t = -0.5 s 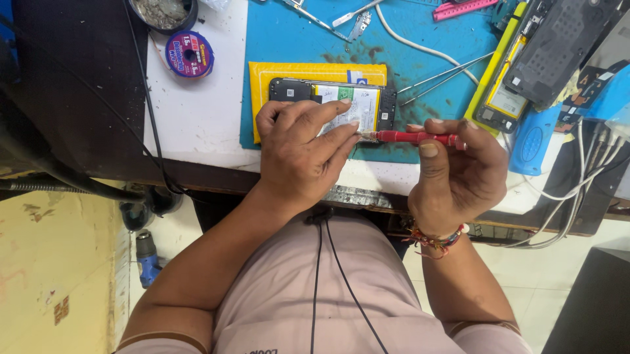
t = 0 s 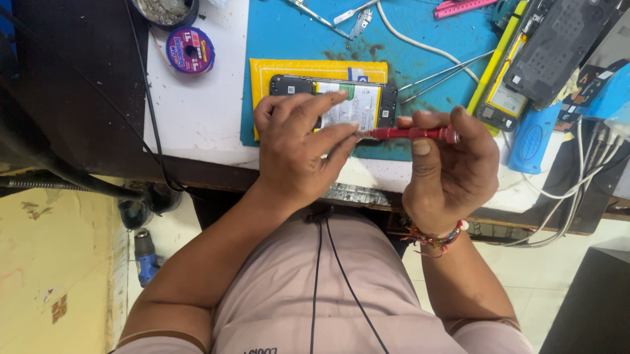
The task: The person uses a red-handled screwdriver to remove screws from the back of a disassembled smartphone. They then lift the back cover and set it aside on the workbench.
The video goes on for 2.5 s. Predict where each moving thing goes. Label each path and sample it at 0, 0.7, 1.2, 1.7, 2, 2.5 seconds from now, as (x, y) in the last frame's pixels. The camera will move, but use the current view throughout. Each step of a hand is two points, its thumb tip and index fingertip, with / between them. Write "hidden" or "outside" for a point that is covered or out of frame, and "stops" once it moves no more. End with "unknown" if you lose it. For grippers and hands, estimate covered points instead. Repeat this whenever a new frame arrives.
red-handled screwdriver: (409, 134) (332, 132) hidden hidden hidden hidden
left hand: (360, 142)/(354, 122) (318, 149)/(260, 80) (313, 137)/(265, 79) (306, 139)/(267, 82) (309, 141)/(270, 85) (312, 143)/(270, 84)
right hand: (421, 142)/(454, 120) (345, 135)/(345, 117) (320, 141)/(335, 130) (318, 140)/(313, 125) (326, 140)/(328, 130) (320, 131)/(338, 117)

